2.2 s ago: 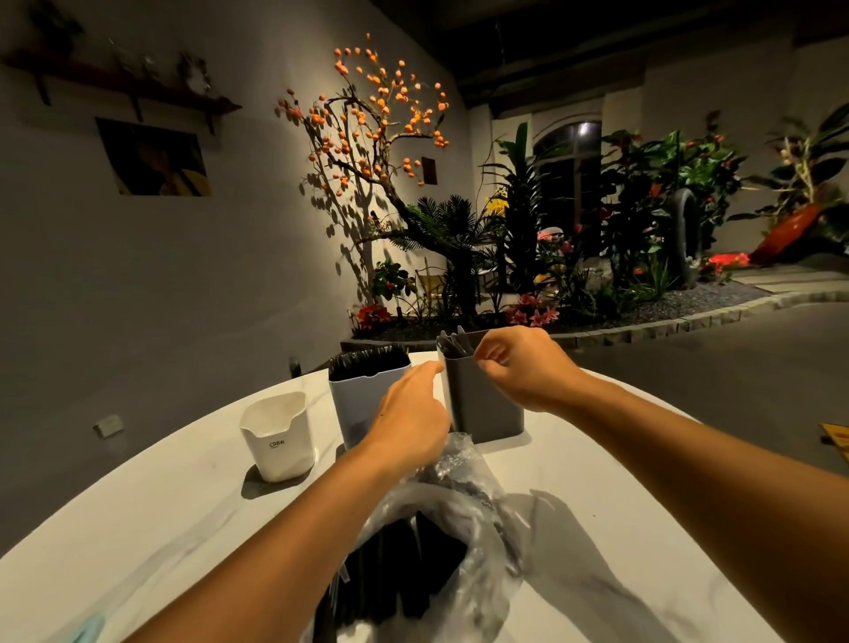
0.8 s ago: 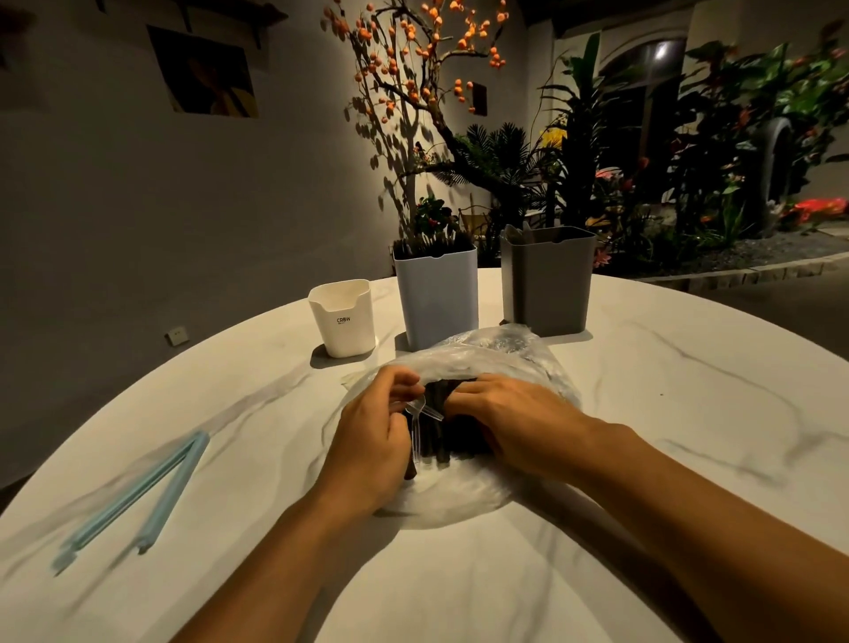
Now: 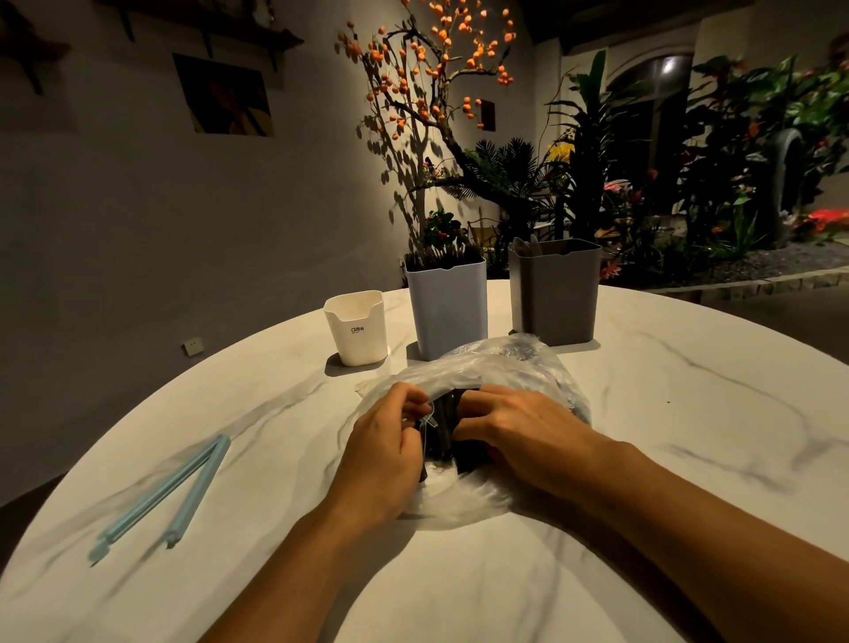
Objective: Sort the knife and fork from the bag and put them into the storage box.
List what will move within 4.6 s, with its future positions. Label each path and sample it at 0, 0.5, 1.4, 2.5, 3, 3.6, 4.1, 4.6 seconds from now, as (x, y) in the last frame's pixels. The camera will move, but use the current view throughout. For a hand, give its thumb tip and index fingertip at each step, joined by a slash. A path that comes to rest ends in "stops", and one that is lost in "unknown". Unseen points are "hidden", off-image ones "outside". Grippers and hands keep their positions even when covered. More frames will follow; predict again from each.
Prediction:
bunch of black plastic knives: hidden hidden (423, 403) (419, 379) (427, 377) (472, 375) (462, 370) (481, 330)
left hand: (408, 419)/(431, 399) (413, 416)/(431, 398) (430, 397)/(440, 382) (393, 359)/(411, 374) (400, 369)/(398, 363) (467, 406)/(473, 395) (469, 406)/(465, 369) (476, 346)/(504, 349)
right hand: (465, 464)/(443, 436) (477, 474)/(454, 444) (432, 422)/(422, 374) (470, 366)/(447, 377) (488, 373)/(484, 364) (498, 331)/(515, 289) (460, 350)/(461, 278) (487, 290)/(480, 257)

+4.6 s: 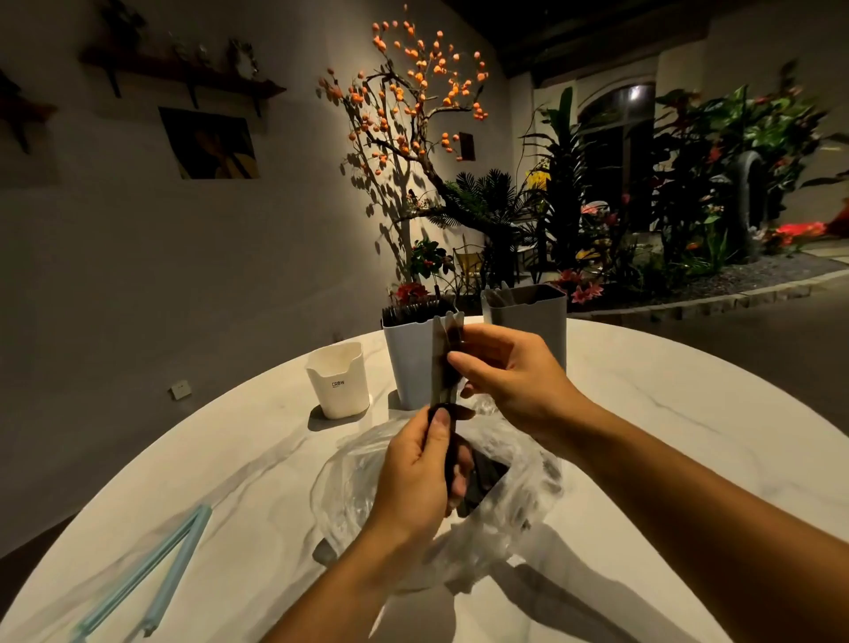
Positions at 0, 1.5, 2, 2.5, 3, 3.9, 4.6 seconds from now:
bunch of black plastic knives: (446, 395) (513, 264) (516, 275) (510, 290) hidden hidden hidden
left hand: (443, 409)/(469, 411) (534, 291)/(516, 294) (512, 326)/(489, 283) (490, 324)/(478, 282) (472, 322)/(473, 308) (456, 520)/(416, 438) (437, 563)/(408, 459)
right hand: (450, 357)/(441, 327) (513, 230)/(511, 192) (513, 260)/(502, 223) (517, 280)/(501, 273) (459, 295)/(465, 303) (442, 491)/(420, 446) (435, 520)/(411, 487)

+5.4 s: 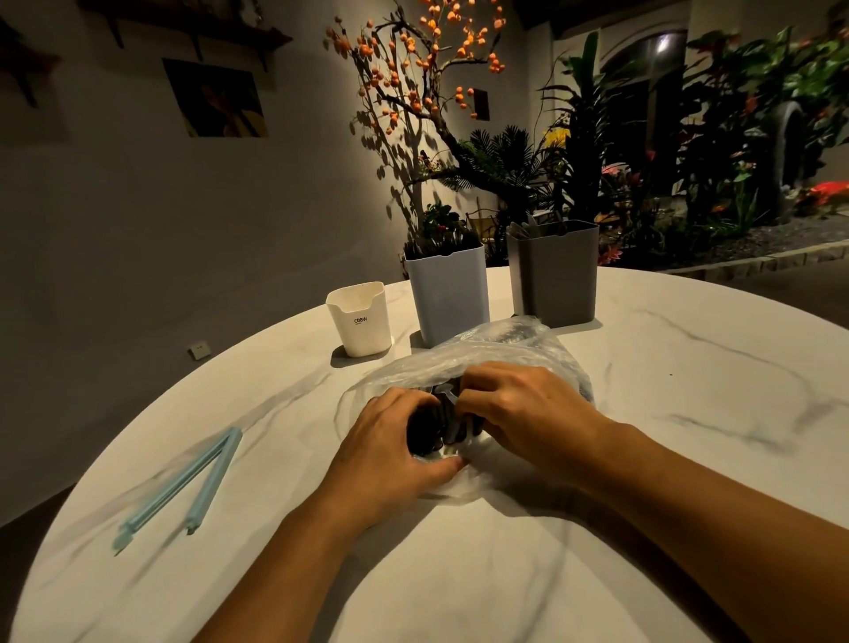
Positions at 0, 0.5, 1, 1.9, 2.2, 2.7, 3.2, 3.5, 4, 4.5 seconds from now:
black plastic knife: hidden hidden hidden (386, 388) (371, 398) (373, 397) (432, 361) (416, 378) (448, 364) (419, 358)
small clear plastic spoon: hidden hidden hidden (360, 373) (369, 377) (386, 375) (453, 379) (462, 397) (460, 359) (458, 319)
left hand: (468, 459)/(443, 401) (452, 413)/(433, 374) (427, 391)/(440, 379) (418, 362)/(426, 365) (431, 368)/(437, 368) (437, 375)/(440, 377) (435, 380)/(409, 349) (475, 391)/(454, 372) (463, 359)/(454, 374) (455, 327)/(477, 328)
right hand: (477, 443)/(458, 407) (446, 438)/(423, 380) (425, 420)/(412, 373) (454, 388)/(444, 365) (439, 388)/(438, 376) (435, 389)/(418, 363) (471, 359)/(462, 347) (467, 367)/(458, 361) (485, 304)/(455, 314) (521, 241)/(509, 233)

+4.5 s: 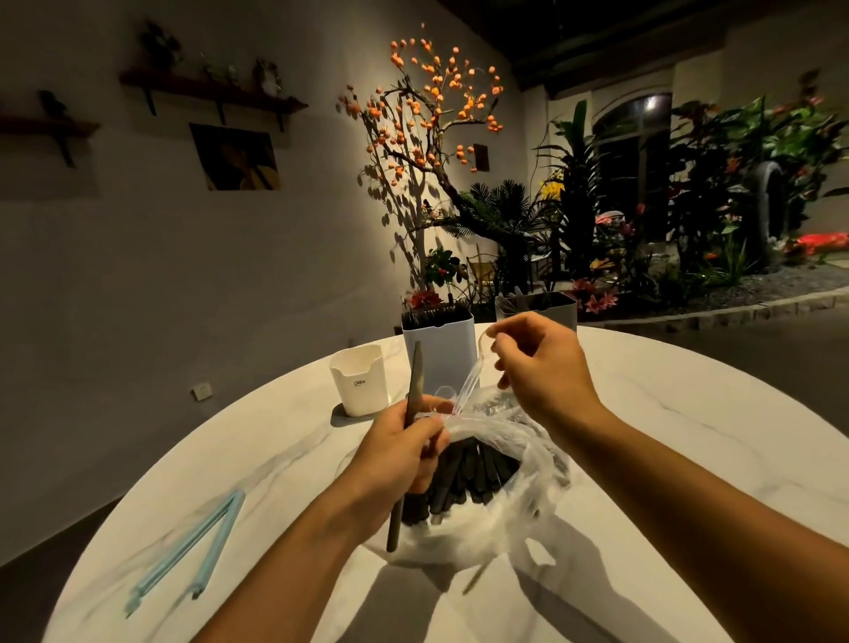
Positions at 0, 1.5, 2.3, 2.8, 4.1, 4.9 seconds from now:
black plastic knife: (409, 437) (456, 359) (520, 293) hidden hidden hidden
small clear plastic spoon: (443, 403) (444, 318) (468, 316) (395, 324) hidden hidden
left hand: (440, 411)/(460, 411) (445, 314)/(470, 335) (467, 320)/(484, 332) (386, 328)/(404, 330) (350, 372)/(366, 375) (418, 439)/(439, 423)
right hand: (498, 335)/(487, 327) (452, 299)/(457, 268) (521, 285)/(517, 275) (401, 318)/(395, 308) (380, 370)/(391, 376) (441, 447)/(449, 450)

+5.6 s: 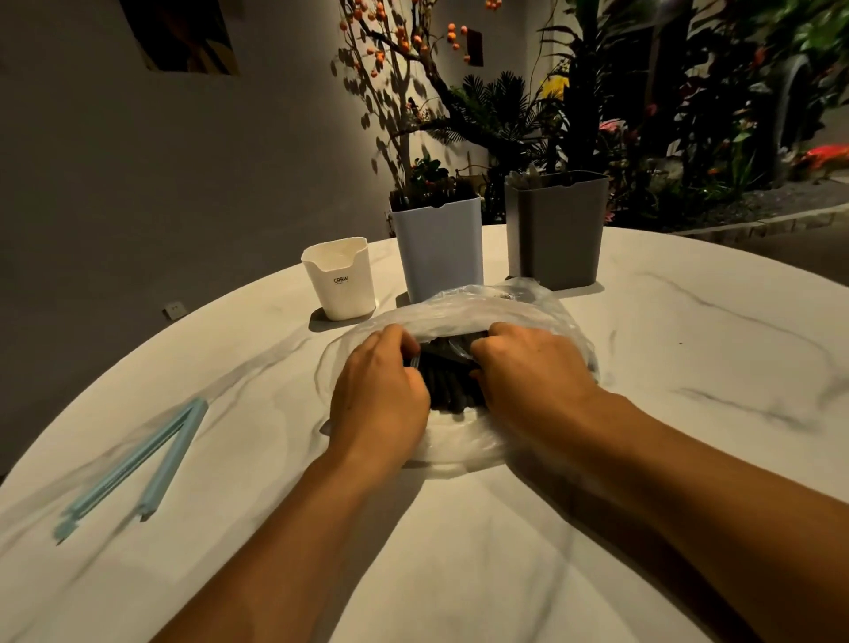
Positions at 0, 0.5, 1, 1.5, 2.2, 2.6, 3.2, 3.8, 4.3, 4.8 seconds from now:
bunch of black plastic forks: hidden hidden hidden (392, 329) (376, 316) (405, 317) (451, 339) (438, 367) (442, 324) (465, 278)
small clear plastic spoon: hidden hidden hidden (378, 347) (402, 331) (432, 320) hidden hidden hidden hidden
left hand: (405, 363)/(419, 345) (454, 378)/(432, 317) (457, 354)/(434, 329) (360, 305)/(395, 316) (405, 305)/(420, 322) (351, 293)/(314, 289) (465, 355)/(446, 335) (444, 320)/(469, 345) (435, 284)/(466, 339) (460, 231)/(484, 285)
right hand: (462, 374)/(464, 337) (437, 383)/(427, 326) (391, 333)/(405, 302) (454, 327)/(440, 337) (443, 317)/(434, 306) (465, 311)/(458, 308) (472, 292)/(465, 312) (468, 305)/(462, 295) (459, 259)/(454, 243) (479, 206)/(484, 189)

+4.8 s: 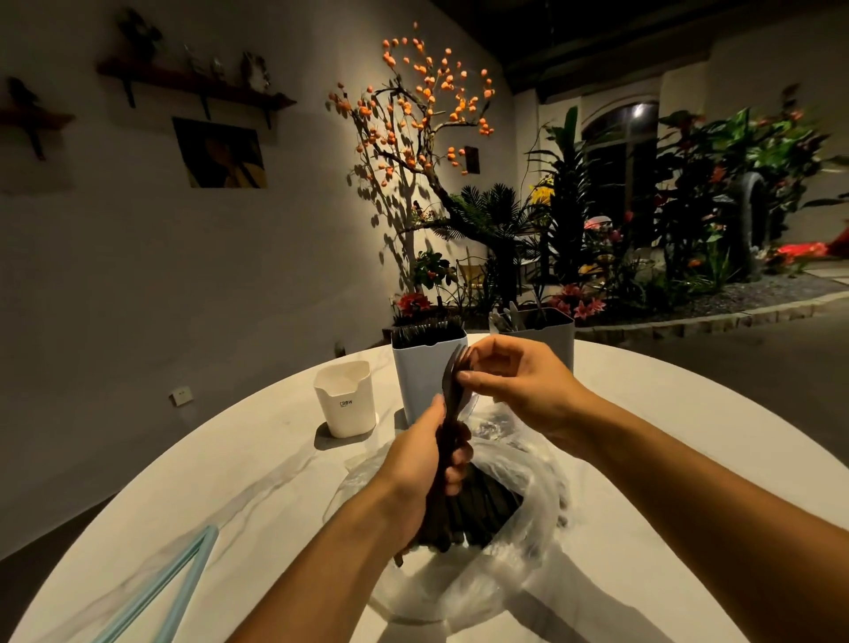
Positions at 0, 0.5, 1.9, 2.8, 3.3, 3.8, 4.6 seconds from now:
bunch of black plastic forks: (447, 437) (472, 426) (456, 316) (400, 337) hidden hidden hidden
small clear plastic spoon: hidden hidden hidden (374, 361) (340, 359) (334, 357) hidden
left hand: (444, 394)/(463, 443) (472, 386)/(494, 409) (387, 352)/(422, 364) (370, 359)/(394, 364) (299, 378)/(310, 368) (305, 388)/(316, 370) (332, 409)/(346, 406)
right hand: (458, 381)/(461, 370) (486, 356)/(478, 349) (475, 273)/(475, 247) (393, 320)/(391, 313) (342, 341)/(335, 334) (337, 342)/(328, 338) (367, 404)/(380, 409)

